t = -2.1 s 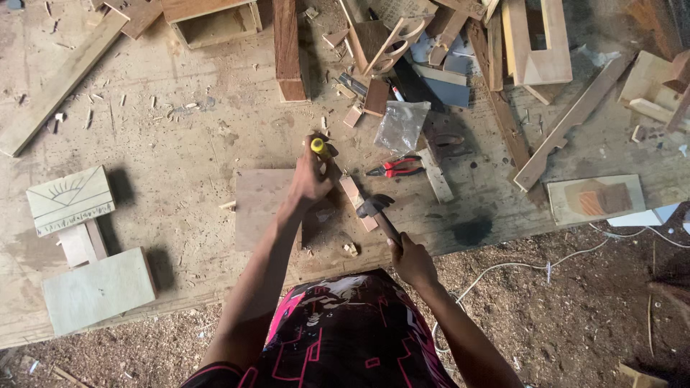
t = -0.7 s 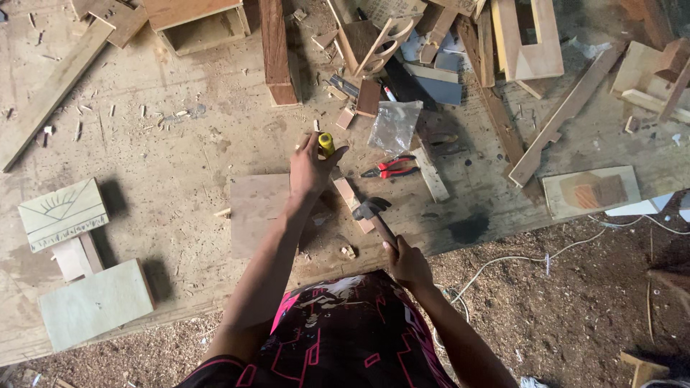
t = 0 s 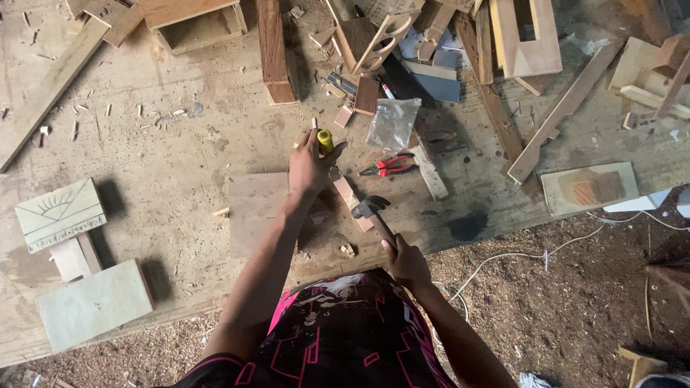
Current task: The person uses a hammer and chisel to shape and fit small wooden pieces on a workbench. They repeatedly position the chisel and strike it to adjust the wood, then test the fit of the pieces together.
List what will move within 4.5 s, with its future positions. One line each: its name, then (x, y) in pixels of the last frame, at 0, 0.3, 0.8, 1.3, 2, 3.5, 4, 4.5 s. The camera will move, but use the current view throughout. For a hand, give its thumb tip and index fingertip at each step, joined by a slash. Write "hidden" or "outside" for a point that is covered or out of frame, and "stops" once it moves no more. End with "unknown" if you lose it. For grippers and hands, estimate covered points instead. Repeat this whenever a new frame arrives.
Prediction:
yellow-handled chisel: (326, 147) (329, 146) (335, 148) (340, 153) (341, 152) (342, 157) (345, 156) (347, 161)
claw hammer: (379, 223) (381, 223) (380, 222) (379, 220) (381, 218) (371, 159) (396, 157) (421, 151)
left hand: (345, 147)/(322, 141) (345, 147)/(329, 145) (347, 151)/(336, 153) (350, 159)/(344, 152) (350, 155)/(343, 153) (354, 162)/(345, 153) (354, 161)/(345, 153) (354, 167)/(349, 156)
right hand: (386, 244)/(393, 243) (387, 244)/(394, 243) (385, 242)/(395, 236) (386, 242)/(393, 240) (386, 237)/(395, 244) (384, 183)/(398, 184) (396, 181)/(396, 175) (405, 185)/(409, 191)

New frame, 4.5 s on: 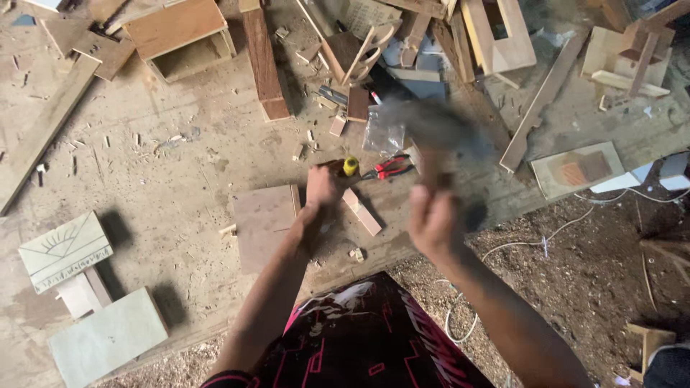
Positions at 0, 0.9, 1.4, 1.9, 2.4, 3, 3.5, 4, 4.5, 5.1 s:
yellow-handled chisel: (349, 168) (345, 163) (342, 159) (379, 205) (321, 156) (340, 159) (351, 159) (352, 157) (351, 157) (335, 150)
claw hammer: (429, 153) (479, 136) (405, 192) (393, 237) (390, 235) (389, 234) (389, 235) (389, 234) (388, 232) (383, 230)
left hand: (357, 173)/(350, 163) (355, 174)/(346, 165) (353, 169)/(344, 160) (387, 206)/(380, 201) (335, 155)/(325, 158) (351, 158)/(340, 161) (359, 159)/(348, 160) (361, 158)/(348, 160) (360, 159)/(350, 158) (349, 149)/(337, 150)
right hand: (417, 186)/(420, 191) (460, 188)/(458, 186) (403, 221)/(410, 222) (400, 258)/(408, 255) (400, 258)/(406, 256) (396, 256)/(405, 250) (397, 256)/(404, 251) (395, 255)/(402, 256) (396, 253)/(402, 250) (388, 249)/(396, 241)

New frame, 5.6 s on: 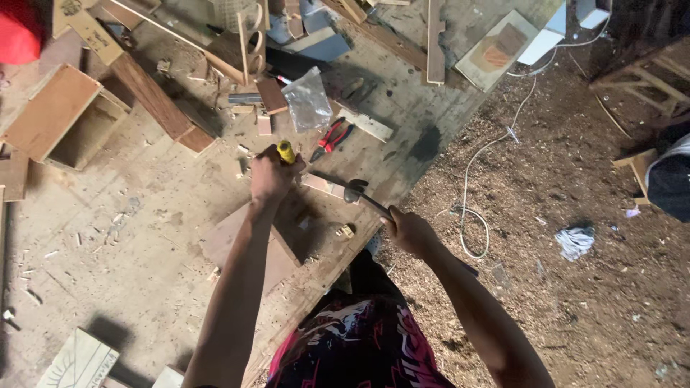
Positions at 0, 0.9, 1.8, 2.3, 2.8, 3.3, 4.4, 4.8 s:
yellow-handled chisel: (287, 156) (303, 162) (310, 163) (312, 161) (309, 159) (313, 161) (334, 177) (346, 185)
claw hammer: (372, 204) (366, 189) (341, 157) (358, 146) (339, 160) (349, 146) (365, 140) (382, 147)
left hand: (301, 156)/(284, 156) (317, 170)/(306, 162) (316, 169)/(309, 161) (319, 169)/(310, 163) (319, 168)/(311, 159) (322, 166)/(313, 158) (344, 176)/(334, 173) (353, 194)/(349, 179)
right hand: (384, 221)/(389, 218) (382, 211)/(390, 212) (357, 189)/(366, 180) (362, 182)/(370, 178) (356, 183)/(366, 171) (375, 168)/(384, 168) (385, 159)/(393, 162) (398, 163)/(403, 166)

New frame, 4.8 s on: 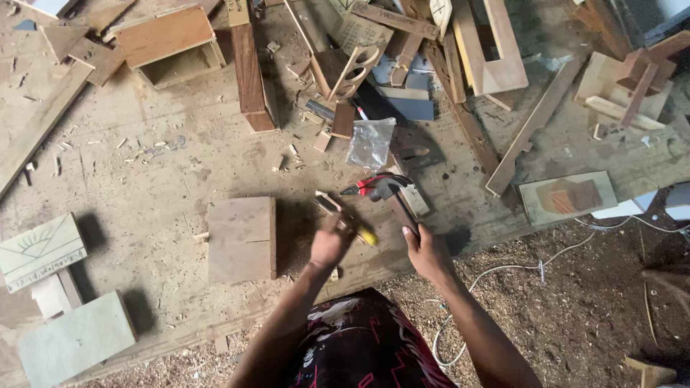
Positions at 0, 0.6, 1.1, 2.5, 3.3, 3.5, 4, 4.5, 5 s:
yellow-handled chisel: (350, 223) (303, 178) (317, 158) (322, 173) (326, 176) (325, 175) (318, 170) (299, 166) (311, 165)
claw hammer: (400, 209) (375, 229) (377, 228) (372, 225) (385, 153) (356, 169) (372, 181) (371, 218) (369, 218)
left hand: (353, 234)/(356, 219) (316, 177)/(303, 171) (327, 161)/(316, 153) (332, 178)/(326, 165) (333, 181)/(326, 170) (333, 181)/(327, 169) (322, 179)/(322, 167) (303, 167)/(300, 163) (318, 172)/(312, 166)
right hand: (406, 232)/(410, 236) (387, 250)/(394, 249) (389, 249)/(398, 237) (385, 246)/(392, 242) (389, 181)/(392, 179) (375, 192)/(385, 185) (381, 207)/(390, 212) (382, 238)/(390, 240) (380, 237)/(389, 238)

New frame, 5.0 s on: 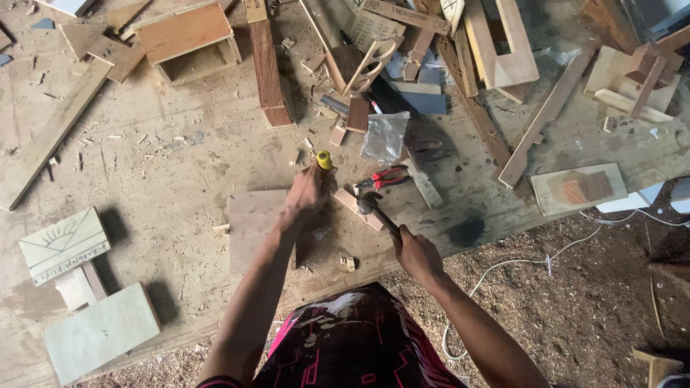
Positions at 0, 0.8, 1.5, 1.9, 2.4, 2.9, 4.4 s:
yellow-handled chisel: (325, 166) (331, 175) (330, 176) (261, 191) (322, 185) (336, 179) (299, 178)
claw hammer: (383, 219) (407, 161) (390, 173) (399, 200) (383, 185) (366, 174) (386, 177)
left hand: (332, 173)/(325, 167) (338, 183)/(329, 174) (334, 179)/(328, 172) (260, 191)/(256, 183) (331, 197)/(325, 181) (342, 184)/(333, 175) (312, 180)/(305, 168)
right hand: (395, 238)/(403, 238) (413, 193)/(415, 199) (398, 199)/(404, 204) (406, 216)/(414, 221) (393, 206)/(401, 211) (381, 198)/(390, 193) (398, 197)/(405, 193)

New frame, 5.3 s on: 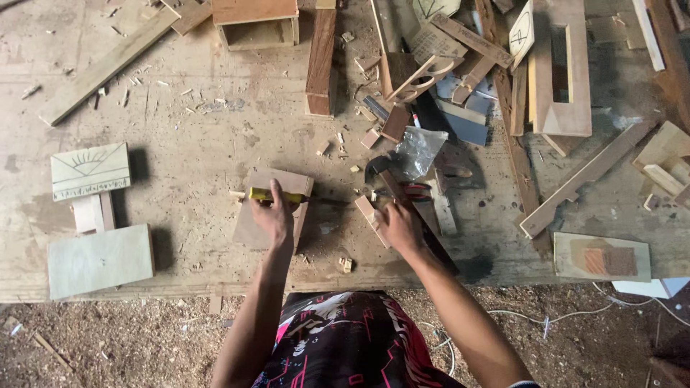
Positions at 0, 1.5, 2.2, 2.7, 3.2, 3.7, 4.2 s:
yellow-handled chisel: (289, 197) (332, 211) (310, 191) (351, 188) (377, 193) (389, 188) (391, 189)
claw hammer: (399, 196) (413, 189) stops
small notched wood strip: (371, 219) (362, 207) (375, 192) (375, 196) (382, 201) stops
left hand: (275, 181)/(266, 186) (327, 219)/(322, 215) (296, 193)/(287, 183) (350, 193)/(344, 175) (386, 202)/(378, 179) (390, 201)/(388, 185) (390, 205)/(391, 185)
right hand: (381, 217)/(387, 212) (361, 218)/(363, 199) (382, 190)/(380, 192) (379, 196)/(375, 191) (380, 200)/(378, 194) stops

